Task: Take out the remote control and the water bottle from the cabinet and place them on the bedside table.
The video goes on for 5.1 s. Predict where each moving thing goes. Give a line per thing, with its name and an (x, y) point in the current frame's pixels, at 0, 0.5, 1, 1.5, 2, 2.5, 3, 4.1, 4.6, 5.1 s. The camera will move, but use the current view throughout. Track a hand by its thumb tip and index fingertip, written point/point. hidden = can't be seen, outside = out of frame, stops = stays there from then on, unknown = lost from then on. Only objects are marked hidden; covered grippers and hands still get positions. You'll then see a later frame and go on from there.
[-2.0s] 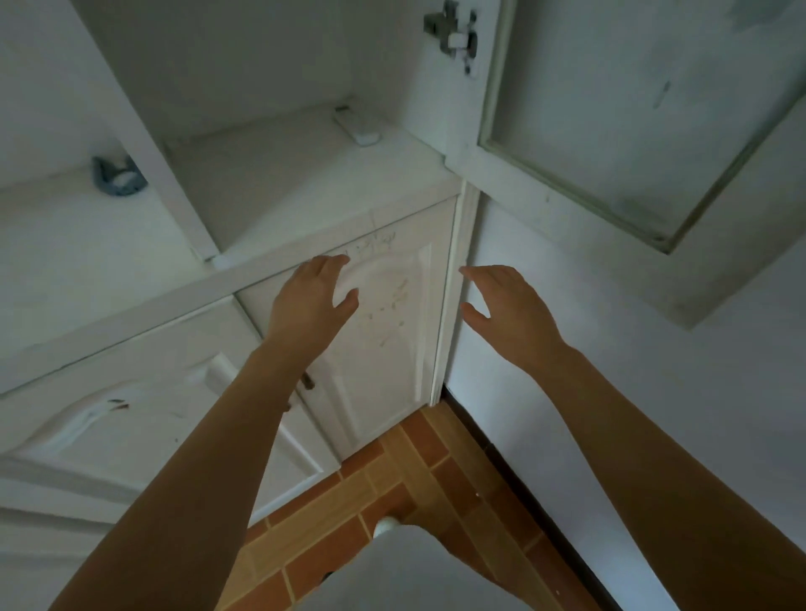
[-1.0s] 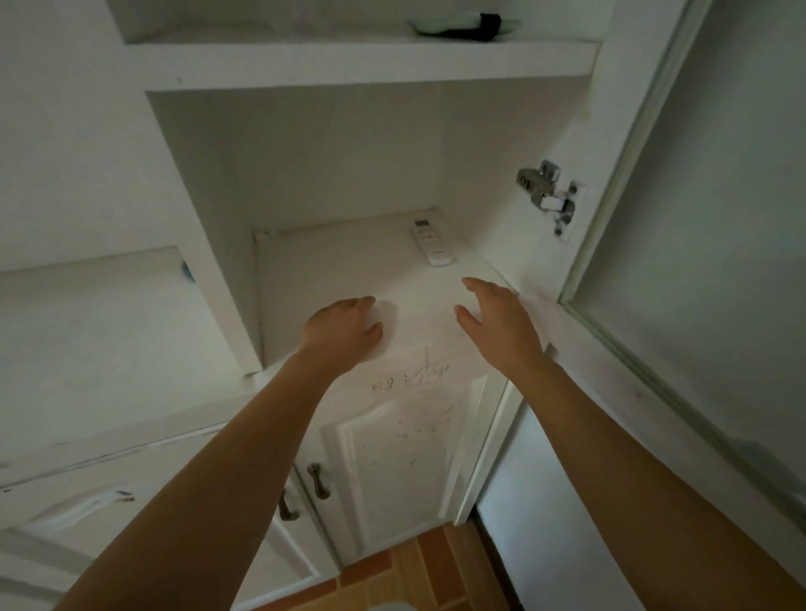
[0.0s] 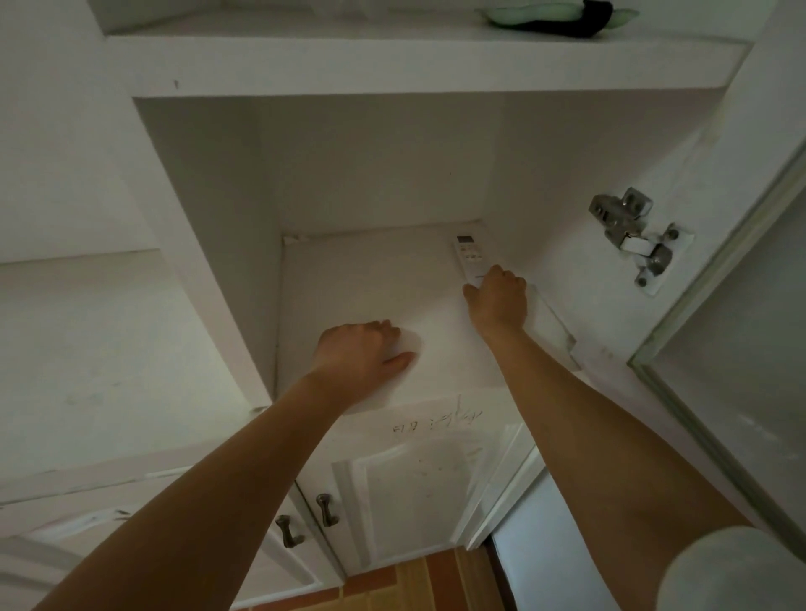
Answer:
white remote control: (472, 259) (470, 265) (477, 274) (515, 301) (585, 341) (725, 123) outside outside outside outside
water bottle with red cap: (343, 8) (343, 8) (343, 8) (343, 8) (343, 8) (343, 8) (343, 8) outside outside hidden
left hand: (415, 345)/(393, 328) (415, 344)/(392, 330) (410, 343)/(387, 336) (416, 348)/(407, 331) (447, 376)/(438, 330) (452, 166)/(436, 83) outside outside outside (453, 88)/outside
right hand: (472, 282)/(491, 279) (471, 289)/(491, 279) (482, 294)/(496, 285) (523, 331)/(542, 302) (600, 391)/(622, 341) (763, 223)/outside outside outside outside outside

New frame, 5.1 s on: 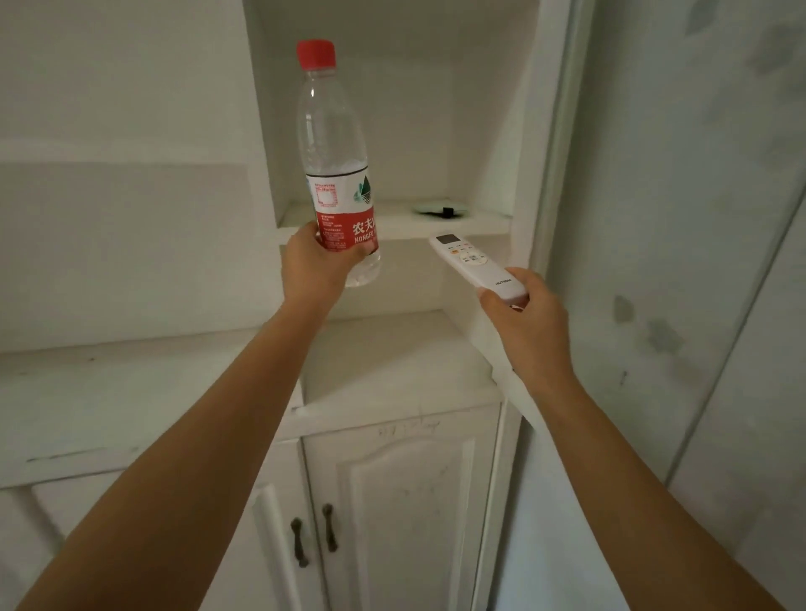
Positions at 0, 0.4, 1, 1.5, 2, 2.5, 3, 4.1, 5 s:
white remote control: (477, 268) (415, 382) outside hidden hidden hidden hidden hidden hidden
water bottle with red cap: (336, 170) (248, 322) outside hidden hidden hidden hidden hidden hidden
left hand: (377, 242)/(344, 222) (298, 393)/(255, 371) outside unknown
right hand: (487, 288)/(498, 264) (424, 415)/(444, 374) outside/(102, 600) unknown

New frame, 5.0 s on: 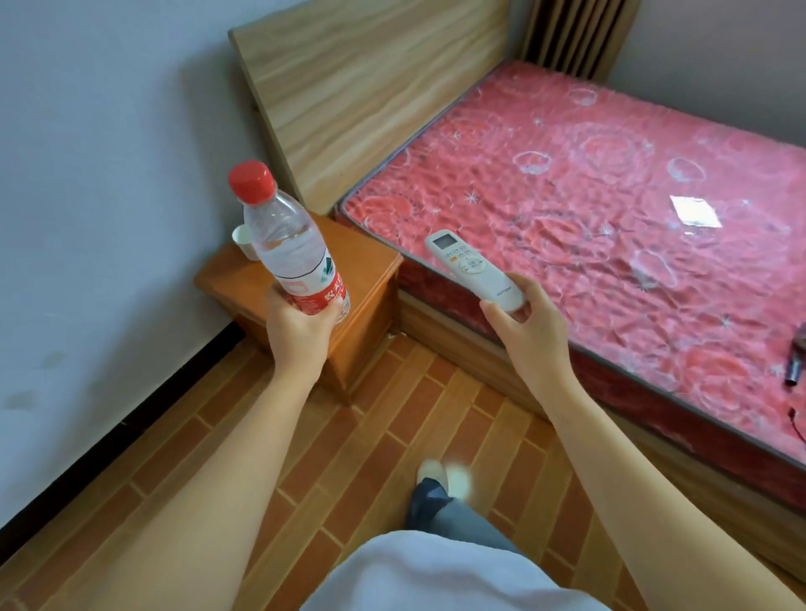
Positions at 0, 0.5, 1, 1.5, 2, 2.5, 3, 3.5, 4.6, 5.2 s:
white remote control: (475, 270) (423, 152) (364, 108) (316, 111) (318, 166) (319, 224) (318, 235) (316, 243) stops
water bottle with red cap: (292, 248) (304, 151) (263, 106) (234, 128) (254, 187) (270, 233) (271, 240) stops
left hand: (343, 295)/(291, 273) (342, 198)/(299, 187) (300, 148)/(267, 144) (273, 163)/(235, 166) (287, 213)/(257, 220) (299, 253)/(274, 258) (298, 257)/(271, 263) (299, 256)/(273, 259) (292, 265)/(266, 269) (206, 188)/(178, 175)
right hand: (485, 299)/(504, 269) (435, 178)/(443, 155) (378, 131)/(382, 111) (331, 125)/(330, 112) (332, 176)/(325, 166) (331, 232)/(327, 223) (332, 245)/(328, 234) (330, 257)/(335, 245) (331, 248)/(336, 243) (267, 137)/(252, 129)

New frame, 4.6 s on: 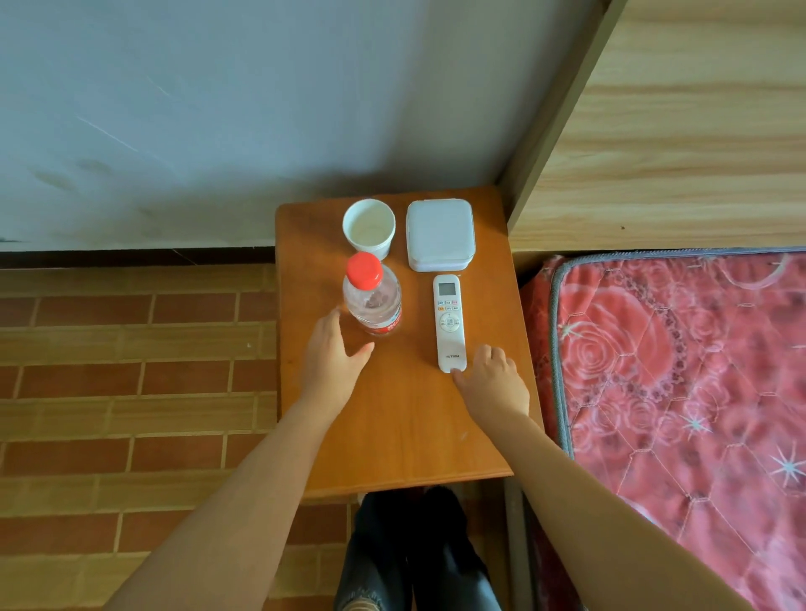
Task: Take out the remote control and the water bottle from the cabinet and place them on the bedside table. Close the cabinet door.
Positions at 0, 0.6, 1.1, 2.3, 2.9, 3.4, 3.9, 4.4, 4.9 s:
left hand: (373, 341)/(340, 306) (87, 262)/(58, 143) unknown
right hand: (457, 364)/(477, 355) (443, 232)/(450, 133) unknown

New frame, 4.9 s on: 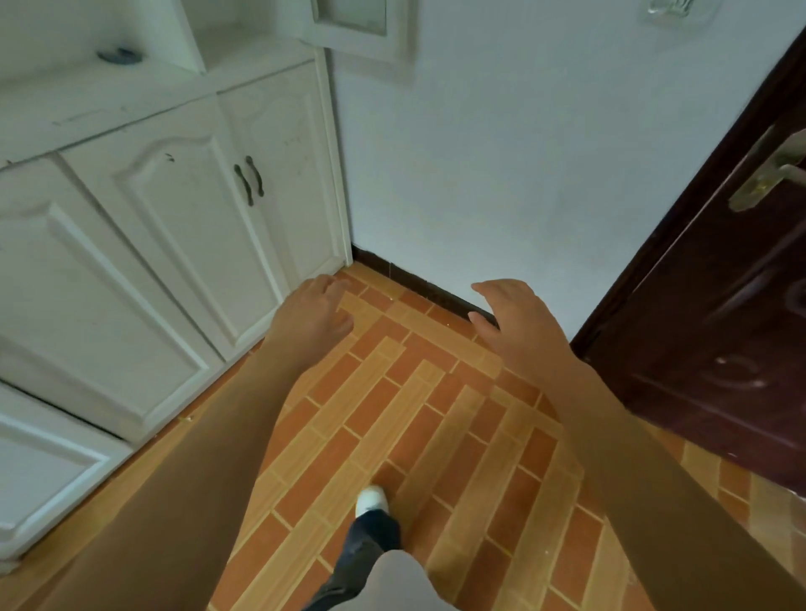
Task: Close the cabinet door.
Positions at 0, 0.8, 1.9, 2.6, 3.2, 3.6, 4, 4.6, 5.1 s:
white glass-panel cabinet door: (350, 23) (350, 23) (350, 23) outside outside outside outside outside outside
left hand: (353, 309)/(349, 276) (362, 157)/(358, 141) (355, 73)/(351, 61) (350, 69)/(345, 58) (362, 71)/(358, 61) (361, 75)/(355, 60) (351, 76)/(346, 55) (323, 66)/(318, 51) (275, 68)/(276, 56)
right hand: (475, 307)/(473, 284) (448, 147)/(451, 137) (413, 44)/(417, 33) outside outside outside outside outside outside

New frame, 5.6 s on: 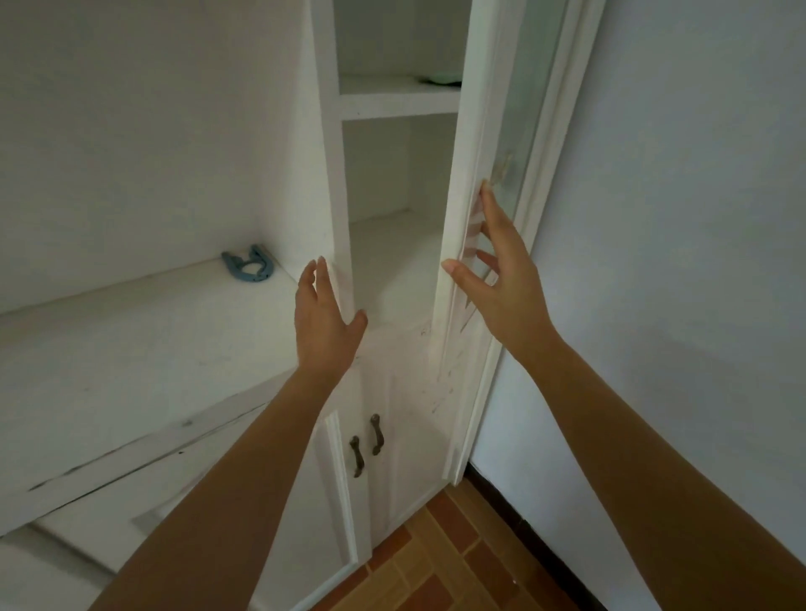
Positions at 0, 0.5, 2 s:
white glass-panel cabinet door: (504, 151) (480, 134) (462, 115)
left hand: (362, 307)/(316, 257) (351, 321)/(324, 258) (350, 333)/(324, 257)
right hand: (444, 254)/(485, 183) (397, 242)/(438, 171) (351, 221)/(374, 153)

